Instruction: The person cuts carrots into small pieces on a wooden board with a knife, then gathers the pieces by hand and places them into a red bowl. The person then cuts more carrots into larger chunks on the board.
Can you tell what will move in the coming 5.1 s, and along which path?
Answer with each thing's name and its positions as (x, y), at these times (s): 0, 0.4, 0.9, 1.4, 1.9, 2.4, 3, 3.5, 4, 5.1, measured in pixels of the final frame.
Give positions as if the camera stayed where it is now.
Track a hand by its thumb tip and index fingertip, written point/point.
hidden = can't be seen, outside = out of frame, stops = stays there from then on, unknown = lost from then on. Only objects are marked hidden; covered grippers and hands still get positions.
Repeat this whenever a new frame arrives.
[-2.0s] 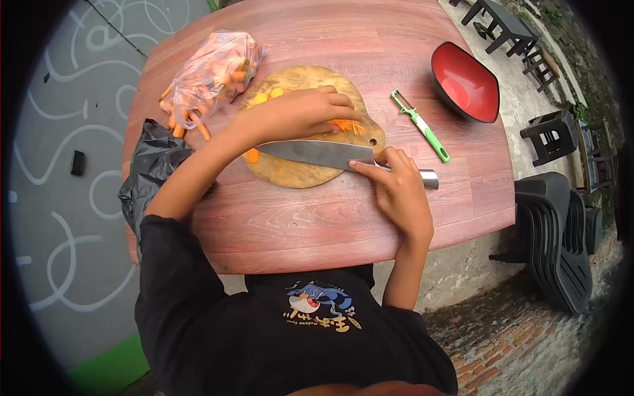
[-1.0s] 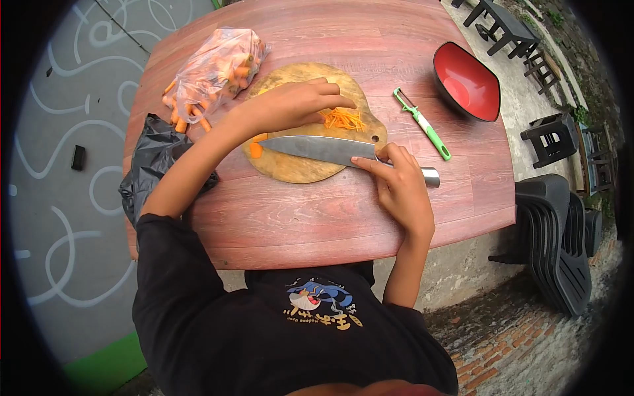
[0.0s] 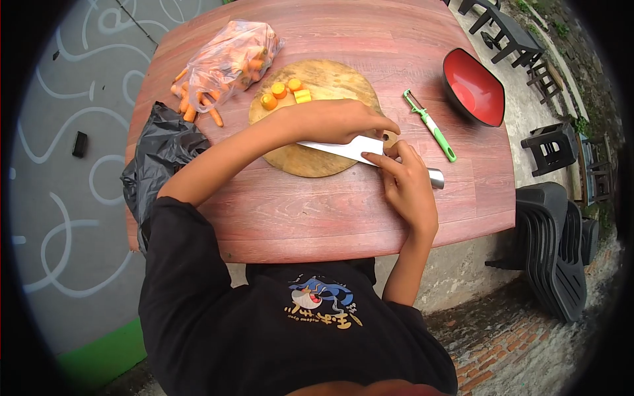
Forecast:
large steel kitchen knife: (357, 148) (356, 146) (355, 142) (429, 93) (430, 93) (426, 102) (419, 102) (417, 104) (494, 141) (375, 143)
flat carrot slice: (271, 129) (271, 129) (271, 129) (271, 129) (268, 127) (302, 111) (307, 121) (314, 125) (317, 126) (324, 133)
left hand: (366, 136)/(399, 130) (356, 123)/(390, 118) (341, 96)/(368, 86) (265, 126)/(274, 106) (269, 132)/(273, 110) (304, 117)/(302, 112) (306, 118)/(303, 105) (308, 128)/(311, 113) (310, 131)/(314, 110) (325, 143)/(333, 111)
right hand: (385, 171)/(367, 155) (385, 170)/(367, 153) (387, 171)/(369, 151) (429, 149)/(433, 125) (430, 147)/(435, 126) (427, 145)/(430, 125) (425, 147)/(427, 124) (422, 145)/(425, 125) (471, 158)/(480, 151) (378, 169)/(388, 141)

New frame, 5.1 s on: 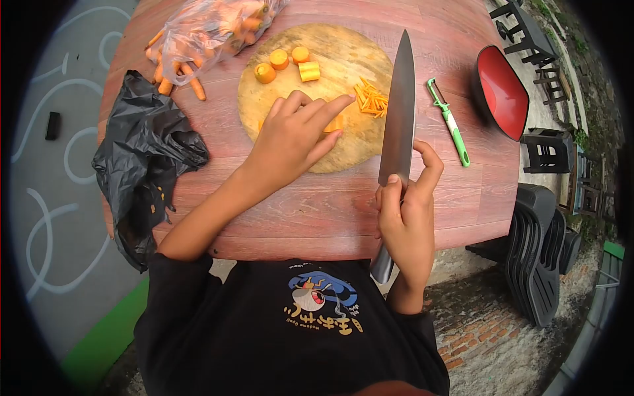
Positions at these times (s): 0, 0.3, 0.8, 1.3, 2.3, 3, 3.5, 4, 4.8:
large steel kitchen knife: (397, 147) (377, 151) (352, 171) (350, 148) (340, 151) (342, 141) (344, 135) (341, 126) (340, 130)
left hand: (333, 135)/(351, 98) (337, 133)/(346, 90) (336, 128)/(345, 92) (341, 121)/(362, 83) (331, 125)/(354, 80) (328, 133)/(350, 81) (327, 129)/(346, 80) (326, 121)/(345, 73) (325, 125)/(340, 75)
right hand: (396, 179)/(413, 147) (374, 185)/(395, 133) (348, 196)/(368, 161) (343, 190)/(353, 162) (327, 192)/(332, 164) (327, 169)/(333, 146) (328, 160)/(338, 135) (322, 151)/(330, 128) (320, 157)/(327, 137)

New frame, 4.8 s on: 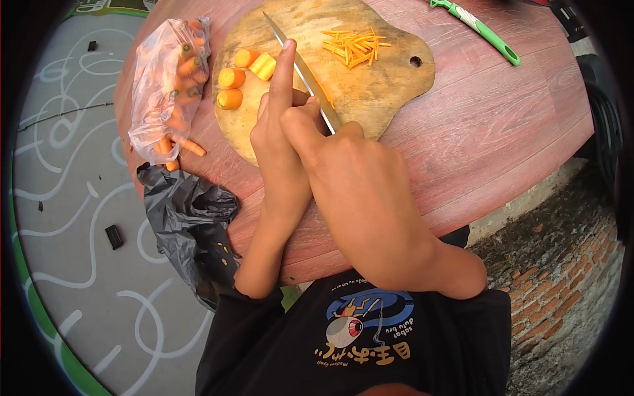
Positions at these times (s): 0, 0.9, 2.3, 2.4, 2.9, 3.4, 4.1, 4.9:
large steel kitchen knife: (326, 111) (320, 104) (318, 113) (315, 106) (312, 109) (309, 109) (308, 115) (299, 101)
left hand: (314, 111)/(285, 50) (313, 106)/(284, 46) (311, 108)/(270, 54) (307, 110)/(271, 55) (305, 110)/(275, 55) (306, 110)/(281, 56) (306, 115)/(277, 62) (306, 111)/(260, 56)
right hand: (323, 155)/(314, 128) (313, 146)/(302, 117) (314, 154)/(298, 111) (312, 148)/(290, 88) (309, 147)/(298, 120) (307, 146)/(295, 122) (302, 149)/(294, 127) (311, 143)/(300, 113)

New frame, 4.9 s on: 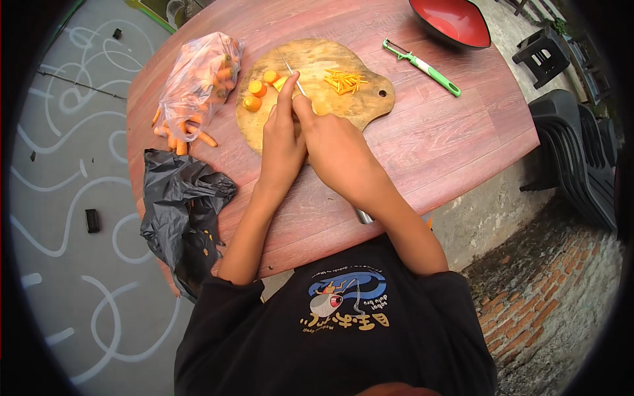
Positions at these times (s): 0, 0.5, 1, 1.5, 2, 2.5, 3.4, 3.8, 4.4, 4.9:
large steel kitchen knife: (309, 104) (351, 80) (356, 86) (360, 105) (349, 111) (350, 112) (354, 112) (348, 127) stops
left hand: (309, 116)/(291, 73) (313, 109)/(304, 71) (270, 114)/(275, 97) (358, 110)/(352, 90) (344, 80)/(340, 80) (338, 70)/(338, 72) (326, 103)/(340, 90) (335, 87)/(345, 73) (338, 89)/(348, 82) (331, 90)/(335, 82)
right hand: (311, 133)/(308, 112) (365, 101)/(357, 65) (391, 108)/(381, 87) (389, 116)/(377, 107) (384, 119)/(371, 111) (384, 120)/(373, 112) (383, 122)/(372, 114) (378, 137)/(367, 128) stops

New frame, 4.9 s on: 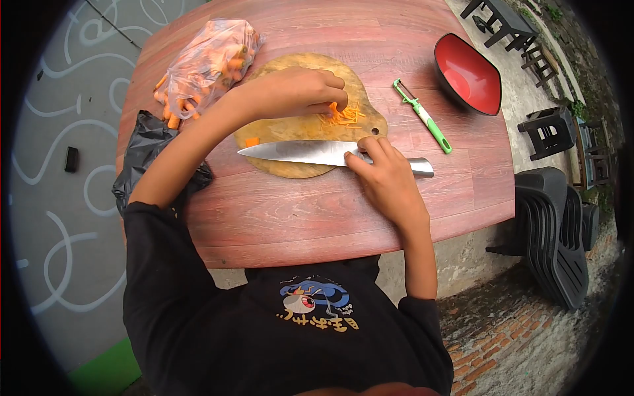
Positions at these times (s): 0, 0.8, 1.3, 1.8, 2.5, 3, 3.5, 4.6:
large steel kitchen knife: (333, 153) (372, 141) (389, 132) (382, 130) (393, 130) (389, 141) (385, 151) (384, 149)
left hand: (328, 115)/(334, 109) (272, 107)/(285, 96) (249, 143)/(257, 134) (239, 146)/(245, 136) (329, 117)/(328, 100) (347, 106)/(354, 97) (356, 129)/(370, 115) (255, 148)/(259, 127)
right hand: (359, 172)/(352, 161) (392, 149)/(399, 146) (407, 145)/(412, 144) (408, 144)/(409, 138) (422, 141)/(406, 131) (419, 153)/(403, 140) (415, 162)/(403, 150) (414, 159)/(402, 146)

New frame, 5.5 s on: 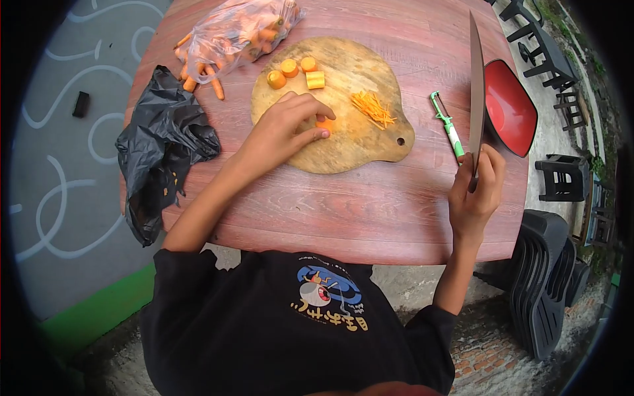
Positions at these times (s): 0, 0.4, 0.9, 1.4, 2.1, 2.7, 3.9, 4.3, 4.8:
large steel kitchen knife: (477, 124) (386, 139) (350, 152) (331, 144) (332, 158) (331, 150) (328, 150) (326, 142) (325, 147)
left hand: (327, 135)/(327, 117) (325, 136)/(334, 113) (327, 131)/(324, 118) (325, 134)/(327, 120) (322, 140)/(322, 124) (322, 144)/(318, 123) (319, 135)/(312, 125) (320, 136)/(312, 126) (317, 131)/(308, 121)
right hand: (467, 158)/(478, 145) (385, 174)/(391, 154) (347, 183)/(355, 160) (327, 193)/(335, 148) (324, 190)/(327, 156) (320, 171)/(318, 151) (315, 166)/(312, 150) stops

